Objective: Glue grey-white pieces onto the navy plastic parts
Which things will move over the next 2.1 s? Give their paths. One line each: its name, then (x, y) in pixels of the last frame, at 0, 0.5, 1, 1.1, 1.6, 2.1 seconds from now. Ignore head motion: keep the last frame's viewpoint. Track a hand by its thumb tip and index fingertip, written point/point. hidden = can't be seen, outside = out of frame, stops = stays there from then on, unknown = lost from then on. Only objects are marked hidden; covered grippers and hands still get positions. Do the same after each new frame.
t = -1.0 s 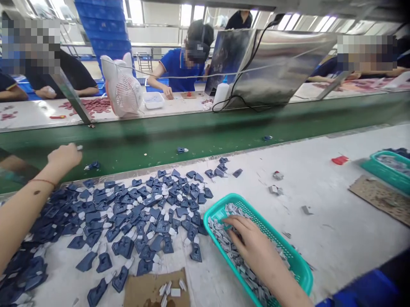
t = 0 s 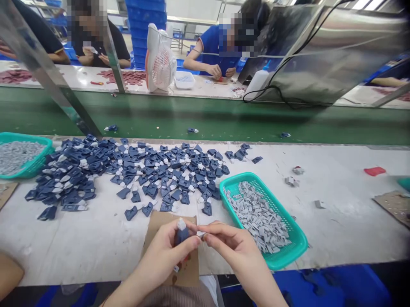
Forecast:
navy plastic part with white tip: (183, 232) (165, 246) (153, 243) (154, 244) (166, 251) (175, 255)
small grey-white piece: (201, 234) (189, 250) (183, 254) (183, 255) (185, 254) (181, 252)
left hand: (198, 231)/(197, 233) (172, 239)/(179, 234) (156, 243)/(161, 233) (156, 247)/(161, 236) (167, 258)/(169, 266) (167, 260)/(175, 255)
right hand: (203, 230)/(197, 228) (190, 245)/(194, 254) (183, 249)/(188, 259) (184, 249)/(188, 260) (188, 249)/(190, 257) (184, 246)/(187, 256)

